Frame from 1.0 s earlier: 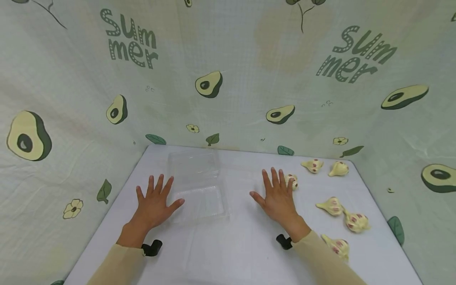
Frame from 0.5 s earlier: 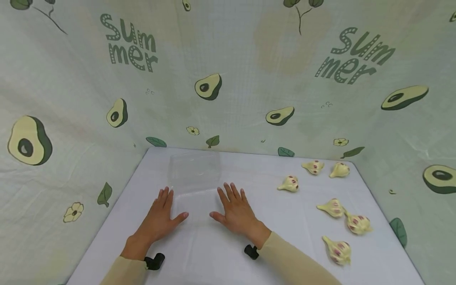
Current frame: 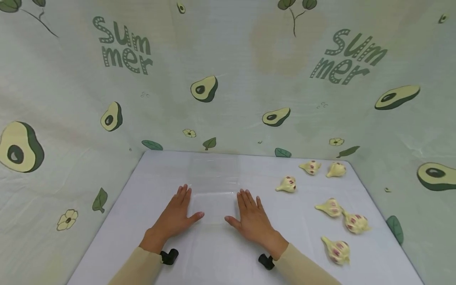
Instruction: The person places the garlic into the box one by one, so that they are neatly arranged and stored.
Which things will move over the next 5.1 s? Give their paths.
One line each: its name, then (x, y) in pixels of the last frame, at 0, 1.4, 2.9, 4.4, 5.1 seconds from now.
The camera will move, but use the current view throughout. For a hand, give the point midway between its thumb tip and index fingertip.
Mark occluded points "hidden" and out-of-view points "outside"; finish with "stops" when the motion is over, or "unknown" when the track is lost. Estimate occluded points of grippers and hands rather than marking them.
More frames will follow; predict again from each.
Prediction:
clear plastic clamshell box: (214, 193) (241, 193) stops
left hand: (196, 203) (219, 193) (214, 190) stops

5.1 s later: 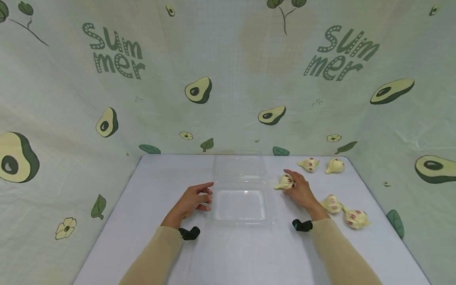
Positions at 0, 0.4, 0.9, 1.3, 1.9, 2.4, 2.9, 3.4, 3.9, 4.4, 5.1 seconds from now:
garlic bulb: (286, 182) (286, 183) (288, 184) (286, 184) (285, 185) (285, 186) (287, 188) (287, 189) (285, 187) (281, 182) (257, 177)
right hand: (287, 182) (288, 184) (291, 185) (290, 185) (286, 183) (287, 184) (287, 185) (290, 187) (290, 185) (285, 180) (260, 177)

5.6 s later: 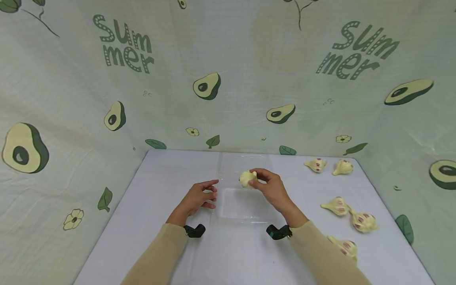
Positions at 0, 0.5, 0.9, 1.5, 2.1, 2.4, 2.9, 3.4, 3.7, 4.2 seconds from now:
garlic bulb: (247, 179) (236, 185) (232, 191) (231, 193) stops
right hand: (250, 178) (238, 184) (234, 190) (232, 193) (231, 194) (230, 193) (230, 193) (230, 192) (230, 191) (235, 189)

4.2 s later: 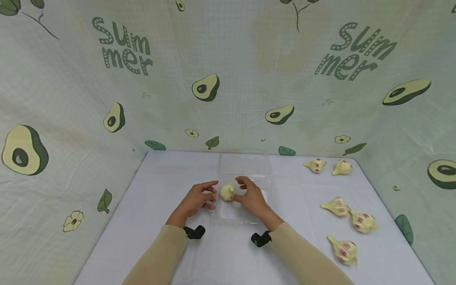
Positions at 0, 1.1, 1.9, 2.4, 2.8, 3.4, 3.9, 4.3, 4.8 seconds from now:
garlic bulb: (345, 252) (345, 252) (345, 252) (343, 250) (338, 239) (325, 223) (320, 217) (313, 213) (312, 212)
right hand: (234, 190) (287, 196) (333, 222) (339, 240) (333, 236) (324, 224) (321, 218) (316, 216) (315, 215)

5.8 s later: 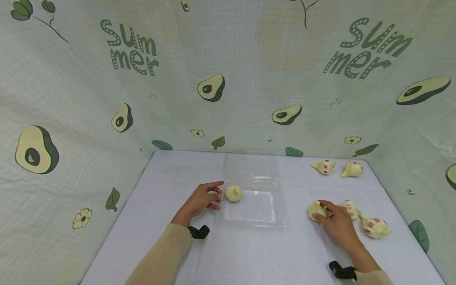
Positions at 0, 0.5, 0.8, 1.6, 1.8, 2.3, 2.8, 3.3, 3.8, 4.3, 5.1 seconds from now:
garlic bulb: (317, 211) (312, 208) (311, 210) (308, 208) (308, 208) (307, 207) (306, 206) (307, 205) (303, 196) (278, 182) (252, 190)
right hand: (321, 211) (317, 208) (313, 210) (311, 211) (311, 210) (314, 209) (312, 208) (313, 205) (308, 196) (285, 182) (256, 189)

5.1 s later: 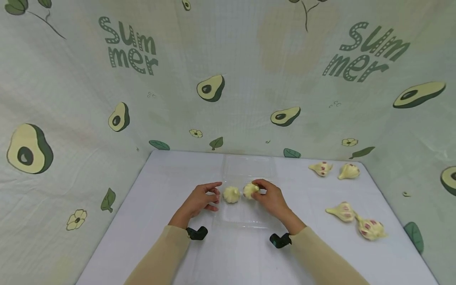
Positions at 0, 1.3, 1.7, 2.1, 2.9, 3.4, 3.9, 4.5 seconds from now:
right hand: (254, 191) (251, 196) (251, 197) (251, 196) (257, 194) (285, 189) (328, 197) (351, 205)

